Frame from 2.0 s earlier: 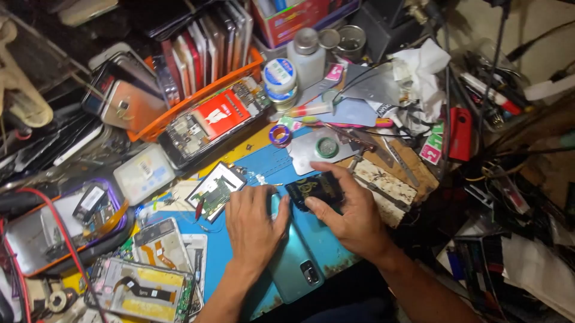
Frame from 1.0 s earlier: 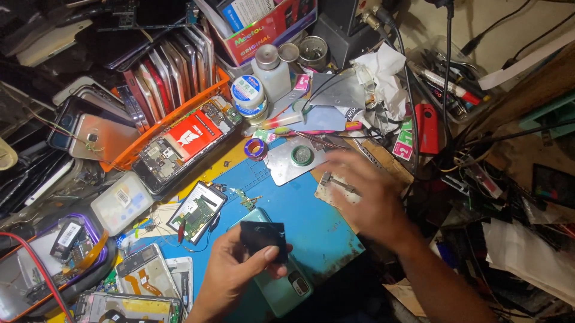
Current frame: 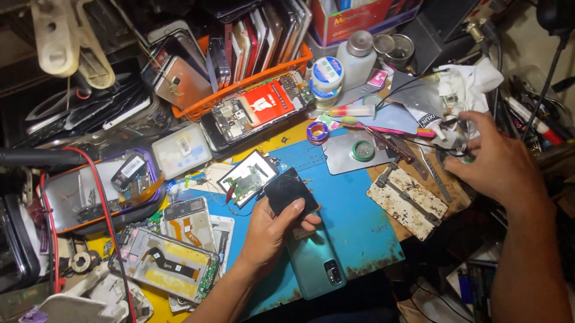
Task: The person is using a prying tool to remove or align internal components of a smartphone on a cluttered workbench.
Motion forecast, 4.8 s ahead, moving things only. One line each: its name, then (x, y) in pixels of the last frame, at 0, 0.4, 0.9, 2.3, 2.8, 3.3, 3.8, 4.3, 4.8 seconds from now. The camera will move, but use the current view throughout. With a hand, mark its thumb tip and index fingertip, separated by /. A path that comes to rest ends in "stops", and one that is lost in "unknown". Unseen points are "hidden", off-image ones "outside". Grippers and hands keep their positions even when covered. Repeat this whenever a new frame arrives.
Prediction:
black plastic prying card: (289, 194) (287, 190) (290, 189) (298, 198) (312, 208) (307, 204) (305, 206) (307, 212) (351, 200)
black-handled scissors: (440, 148) (464, 176) (437, 244) (343, 232) (347, 233) (490, 156) (513, 121) hidden hidden
left hand: (302, 201)/(310, 189) (305, 202)/(306, 199) (308, 199)/(302, 195) (323, 214)/(282, 229) (333, 222)/(322, 233) (317, 216)/(315, 207) (314, 213)/(316, 201) (304, 224)/(322, 198) (321, 215)/(294, 179)
right hand: (446, 165)/(459, 118) (469, 199)/(485, 165) (456, 281)/(444, 231) (346, 259)/(345, 228) (344, 261)/(348, 229) (482, 178)/(491, 160) (507, 134)/(525, 130) (450, 162)/(443, 167) (356, 207)/(360, 211)

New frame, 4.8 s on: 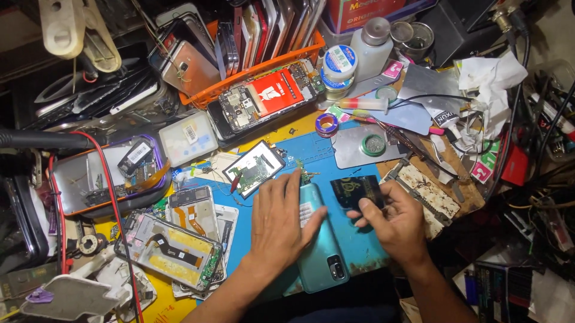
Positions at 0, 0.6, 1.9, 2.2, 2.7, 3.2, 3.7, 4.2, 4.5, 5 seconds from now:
black plastic prying card: (357, 193) (368, 131) (343, 159) (330, 185) (327, 190) (330, 188) (326, 197) (341, 218) (350, 216) (334, 208)
teal smartphone: (319, 240) (316, 241) (296, 229) (293, 233) stops
left hand: (325, 208)/(298, 170) (326, 211)/(304, 185) (300, 194)/(270, 181) (281, 179)/(264, 186) (287, 177)/(271, 188) (284, 177)/(272, 186) (285, 178)/(273, 187) (287, 182)/(277, 187) stops
right hand: (361, 201)/(365, 205) (378, 135)/(385, 130) (331, 173)/(340, 164) (311, 197)/(315, 191) (305, 195)/(311, 201) (306, 193)/(309, 195) (305, 210)/(309, 212) (314, 228)/(323, 232) (320, 219)/(326, 222) (307, 217)/(330, 231)

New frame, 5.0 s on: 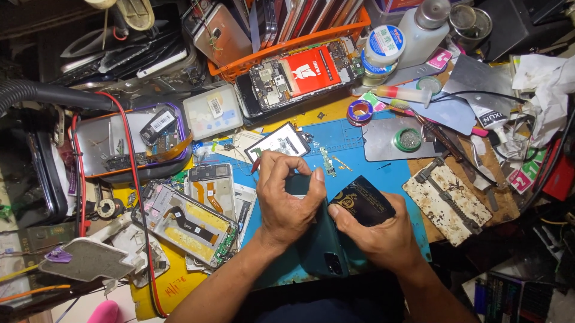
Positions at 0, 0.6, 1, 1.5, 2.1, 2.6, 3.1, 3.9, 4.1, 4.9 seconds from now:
black plastic prying card: (362, 203) (369, 233) (362, 203) (365, 224) (374, 240) (364, 216) (372, 237) (370, 229) (368, 228) (372, 246)
left hand: (318, 171)/(305, 175) (316, 172)/(305, 176) (319, 174)/(308, 178) (319, 175)/(308, 178) (329, 178)/(303, 178) (316, 170)/(301, 170) (315, 171)/(300, 172) (313, 173)/(302, 175) (313, 174)/(301, 174) (305, 171)/(288, 174)
right hand: (332, 209)/(355, 227) (339, 235)/(369, 254) (333, 204)/(355, 222) (337, 224)/(365, 244) (344, 238)/(357, 255) (336, 216)/(354, 232) (342, 233)/(364, 253) (341, 223)/(351, 241) (338, 223)/(350, 242) (345, 237)/(344, 236)

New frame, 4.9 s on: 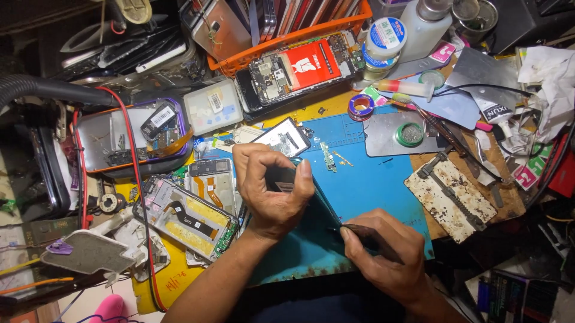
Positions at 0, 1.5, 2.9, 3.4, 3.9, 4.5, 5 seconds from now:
black plastic prying card: (371, 240) (359, 243) (361, 240) (371, 220) (369, 214) (374, 226) (377, 242)
teal smartphone: (313, 211) (308, 202) (310, 201) (316, 199) (315, 198) (317, 201) (317, 202)
left hand: (303, 165)/(286, 168) (304, 180)/(293, 165) (303, 180)/(292, 165) (324, 169)/(311, 139) (326, 167)/(312, 135) (327, 170)/(314, 141) (326, 170)/(313, 141)
right hand: (344, 231)/(343, 231) (335, 236)/(340, 240) (337, 232)/(340, 232) (340, 215)/(353, 231) (340, 212)/(350, 228) (344, 224)/(362, 242) (348, 236)/(354, 248)

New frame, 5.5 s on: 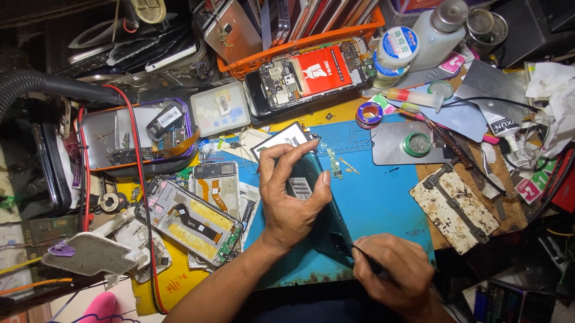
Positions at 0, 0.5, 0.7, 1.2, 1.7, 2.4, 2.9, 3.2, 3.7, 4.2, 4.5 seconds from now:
black plastic prying card: (371, 259) (378, 229) (374, 226) (381, 239) (386, 255) (394, 256) (377, 233) (383, 245) (388, 265) (391, 265) (378, 240)
left hand: (326, 172)/(313, 143) (323, 176)/(303, 156) (325, 178)/(308, 155) (336, 182)/(319, 159) (338, 182)/(321, 159) (327, 178)/(309, 156) (333, 182)/(315, 160) (337, 184)/(319, 161) (337, 183)/(320, 160) (323, 176)/(306, 153) (327, 179)/(309, 157)
right hand: (353, 247)/(355, 248) (347, 223)/(355, 237) (344, 223)/(358, 238) (352, 236)/(363, 255) (356, 250)/(366, 264) (364, 245)/(363, 244) (347, 235)/(359, 251) (352, 244)/(370, 263) (358, 259)/(362, 266) (363, 253)/(361, 254) (349, 233)/(354, 244)

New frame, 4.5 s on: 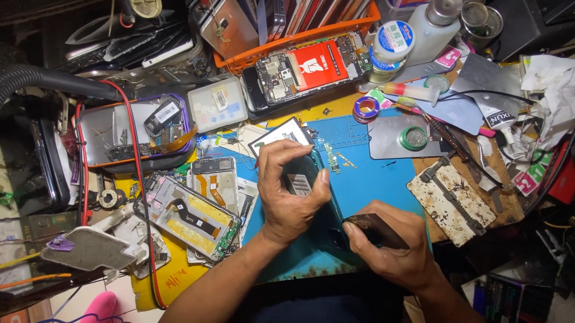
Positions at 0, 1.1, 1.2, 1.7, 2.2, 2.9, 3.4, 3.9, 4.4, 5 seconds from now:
black plastic prying card: (376, 231) (381, 252) (383, 256) (384, 273) (384, 229) (377, 234) (382, 251) (381, 273) (375, 227) (379, 242)
left hand: (324, 171)/(307, 149) (335, 177)/(319, 154) (333, 177)/(317, 154) (320, 170)/(303, 149) (327, 176)/(312, 153) (331, 177)/(316, 152) (331, 175)/(316, 152) (314, 166)/(298, 147) (325, 174)/(310, 151) (332, 178)/(317, 153)
right hand: (347, 225)/(351, 235) (352, 248)/(362, 263) (353, 250)/(361, 266) (364, 259)/(359, 259) (350, 223)/(360, 237) (348, 232)/(366, 251) (352, 247)/(371, 261) (363, 260)/(364, 264) (345, 223)/(353, 235) (350, 243)/(371, 256)

